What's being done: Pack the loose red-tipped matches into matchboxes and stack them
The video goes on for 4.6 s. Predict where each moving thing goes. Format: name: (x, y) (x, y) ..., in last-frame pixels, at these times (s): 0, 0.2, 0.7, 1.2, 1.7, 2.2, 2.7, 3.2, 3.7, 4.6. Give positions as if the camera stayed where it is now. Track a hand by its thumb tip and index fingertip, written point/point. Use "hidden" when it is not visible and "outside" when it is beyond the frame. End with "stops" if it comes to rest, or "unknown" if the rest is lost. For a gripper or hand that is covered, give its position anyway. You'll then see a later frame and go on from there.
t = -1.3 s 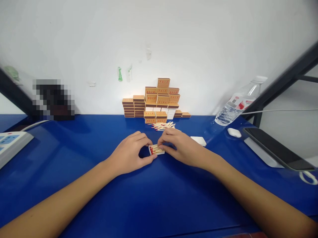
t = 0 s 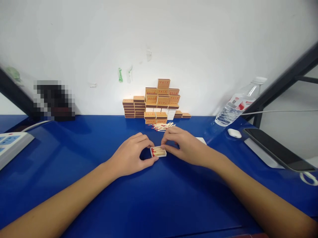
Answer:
white matchbox tray with matches: (158, 152) (158, 149) (158, 148) (156, 147) (151, 137) (152, 135) (150, 133) hidden hidden hidden
orange-brown matchbox sleeve: (178, 112) (178, 112) (178, 112) (179, 111) (179, 118) (164, 131) (160, 129) (154, 141) (142, 121) (130, 94)
left hand: (157, 156)/(155, 150) (156, 154)/(154, 148) (157, 153)/(154, 147) (155, 152)/(152, 146) (150, 143)/(147, 136) (151, 141)/(149, 132) (152, 140)/(148, 129) (159, 153)/(155, 129) (141, 127)/(138, 119) (135, 113)/(134, 116)
right hand: (165, 142)/(166, 145) (186, 132)/(189, 130) (194, 122)/(197, 124) (179, 111)/(186, 115) (182, 112)/(187, 121) (168, 125)/(172, 132) (165, 128)/(156, 133) (157, 138)/(146, 129) (169, 125)/(162, 127) (191, 123)/(197, 128)

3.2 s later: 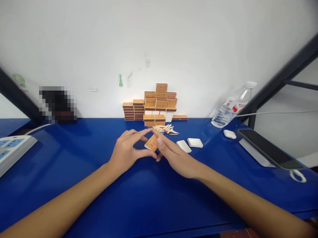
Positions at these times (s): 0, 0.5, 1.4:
orange-brown matchbox sleeve: (153, 143) (142, 124) (131, 99)
left hand: (158, 154)/(154, 132) (141, 130)/(138, 122) (135, 116)/(134, 119)
right hand: (156, 140)/(146, 131) (167, 128)/(161, 129) (188, 125)/(194, 130)

